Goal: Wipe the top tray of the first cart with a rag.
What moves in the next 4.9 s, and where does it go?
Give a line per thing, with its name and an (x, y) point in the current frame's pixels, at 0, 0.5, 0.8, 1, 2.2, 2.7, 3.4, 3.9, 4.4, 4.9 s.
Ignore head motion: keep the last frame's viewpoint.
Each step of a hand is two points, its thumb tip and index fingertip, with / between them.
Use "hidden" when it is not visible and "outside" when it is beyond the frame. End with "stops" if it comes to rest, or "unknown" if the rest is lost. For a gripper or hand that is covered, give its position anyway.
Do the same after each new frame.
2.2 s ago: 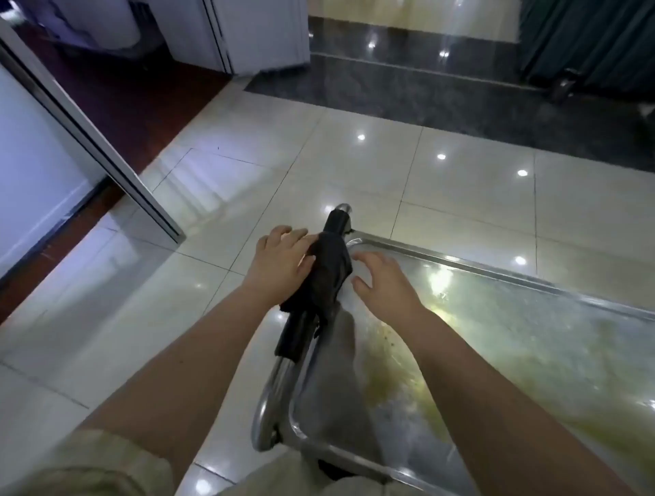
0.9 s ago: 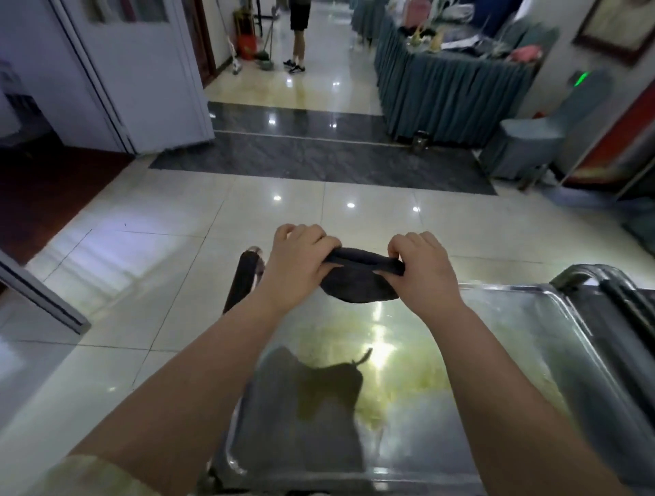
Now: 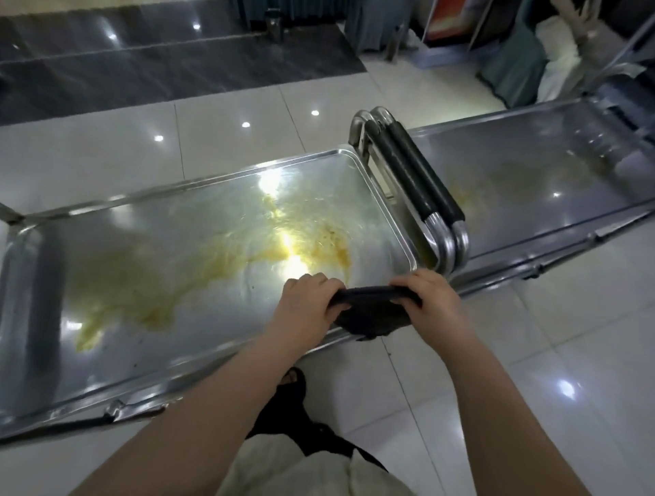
dark folded rag: (374, 309) (355, 270) (357, 261) (337, 216) (323, 266) (295, 180) (324, 168) (320, 204) (316, 226) (304, 253)
left hand: (345, 302)/(342, 294) (291, 246)/(289, 225) (268, 235)/(259, 219) (267, 237)/(259, 220) (257, 236)/(253, 218) (255, 236)/(242, 219) (254, 232)/(240, 216) stops
right hand: (403, 300)/(393, 287) (339, 264)/(342, 240) (337, 267)/(338, 243) (317, 219)/(319, 198) (301, 278)/(299, 254) (274, 187)/(277, 168) (304, 172)/(311, 156) (303, 210)/(305, 189) (300, 237)/(299, 213) (288, 267)/(285, 241)

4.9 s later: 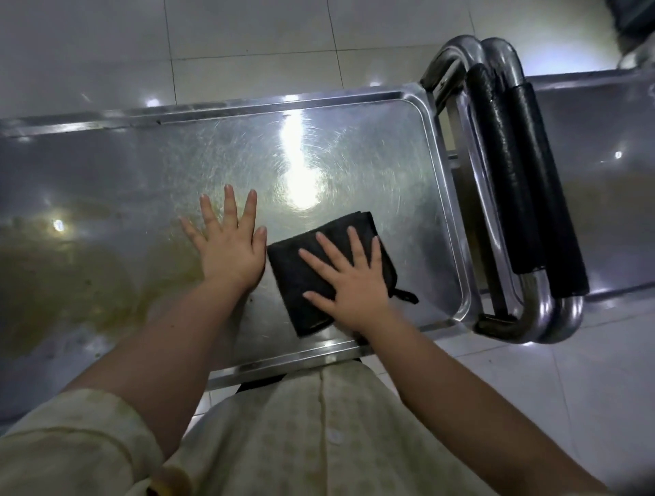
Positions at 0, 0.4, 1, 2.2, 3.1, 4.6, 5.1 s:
dark folded rag: (333, 272) (429, 287) (347, 262) (322, 162) (378, 132) (394, 229) (420, 266)
left hand: (258, 225)/(247, 193) (262, 225)/(250, 193) (257, 227)/(246, 194) (254, 228)/(244, 195) (255, 226)/(246, 195) (217, 242)/(206, 210) (217, 244)/(208, 211)
right hand: (307, 290)/(307, 248) (399, 300)/(408, 260) (310, 279)/(315, 239) (286, 176)/(296, 140) (345, 137)/(357, 105) (358, 235)/(374, 199) (391, 280)/(394, 242)

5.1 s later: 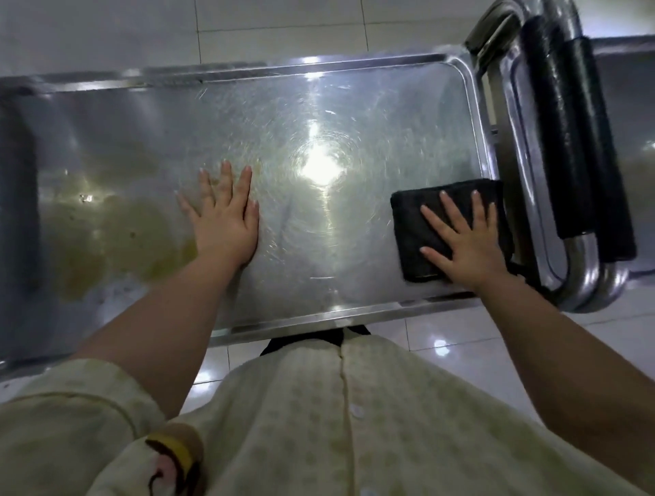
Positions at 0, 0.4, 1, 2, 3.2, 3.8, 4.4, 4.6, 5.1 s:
dark folded rag: (451, 231) (315, 270) (320, 278) (290, 264) (237, 168) (229, 218) (223, 227) (215, 235) (213, 210)
left hand: (251, 201)/(243, 169) (251, 202)/(242, 170) (250, 202)/(241, 171) (312, 245)/(306, 211) (282, 177)/(268, 141) (273, 232)/(265, 195) (267, 245)/(260, 208) (259, 252)/(253, 212) (258, 232)/(251, 195)
right hand: (421, 244)/(425, 207) (290, 298)/(282, 255) (299, 305)/(292, 260) (344, 220)/(347, 187) (314, 207)/(315, 173) (307, 211)/(316, 172) stops

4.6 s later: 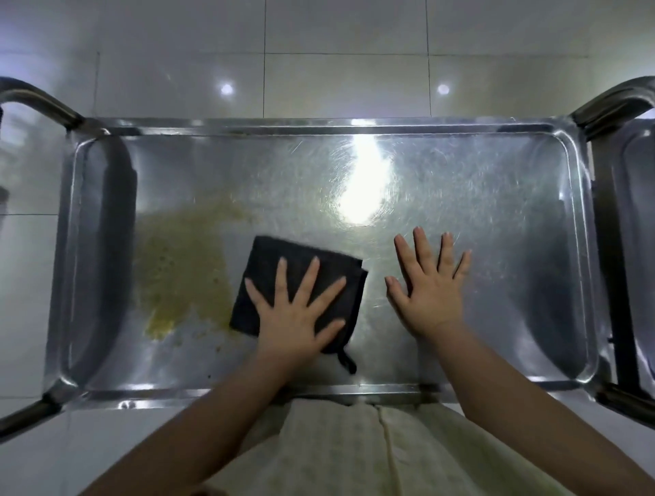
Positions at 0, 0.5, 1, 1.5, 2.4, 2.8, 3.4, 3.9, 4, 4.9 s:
dark folded rag: (299, 295) (300, 269) (301, 256) (274, 343) (278, 336) (283, 346) (211, 331) (158, 325) (211, 336) (116, 260)
left hand: (341, 317)/(338, 274) (342, 297)/(337, 257) (347, 271)/(332, 230) (319, 373)/(309, 323) (338, 340)/(307, 296) (335, 355)/(307, 309) (258, 318)/(232, 281) (216, 341)/(199, 289) (262, 366)/(253, 310) (172, 268)/(154, 219)
right hand: (390, 276)/(402, 237) (390, 275)/(401, 236) (374, 302)/(381, 269) (369, 305)/(381, 268) (404, 335)/(420, 293) (405, 341)/(415, 301) (284, 304)/(285, 270) (274, 303)/(283, 267) (279, 304)/(285, 267) (274, 306)/(285, 269)

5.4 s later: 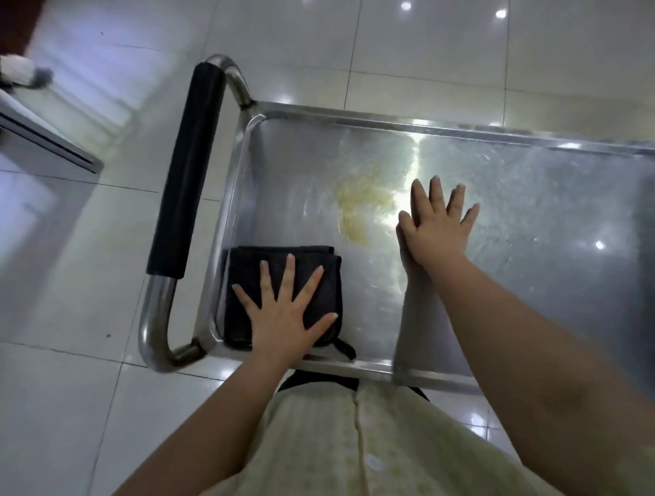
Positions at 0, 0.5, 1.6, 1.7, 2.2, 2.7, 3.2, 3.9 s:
dark folded rag: (283, 298) (297, 145) (367, 263) (370, 253) (388, 210) (357, 150) (302, 141) (337, 176)
left hand: (333, 312)/(316, 268) (347, 157)/(328, 122) (418, 290)/(403, 243) (422, 275)/(406, 229) (438, 234)/(425, 189) (411, 156)/(386, 121) (350, 152)/(330, 119) (383, 197)/(373, 156)
right hand: (407, 214)/(419, 185) (411, 216)/(421, 187) (461, 202)/(470, 171) (461, 203)/(471, 174) (463, 204)/(472, 175) (464, 201)/(472, 173) (469, 202)/(477, 173) (471, 201)/(477, 173)

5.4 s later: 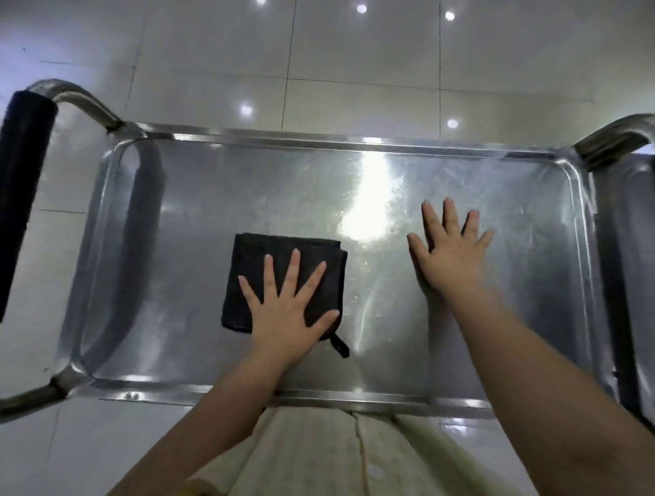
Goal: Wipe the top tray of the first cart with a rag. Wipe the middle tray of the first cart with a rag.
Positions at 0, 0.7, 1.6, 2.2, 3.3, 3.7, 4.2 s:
dark folded rag: (285, 286) (360, 240) (391, 342) (389, 357) outside outside (355, 422)
left hand: (335, 309)/(318, 263) (406, 273)/(397, 227) (437, 390)/(429, 334) (383, 309)/(383, 286) outside outside (342, 413)/(344, 402)
right hand: (415, 235)/(430, 204) (439, 219)/(454, 191) (445, 218)/(451, 189) (417, 323)/(421, 309) outside outside (386, 429)/(379, 413)

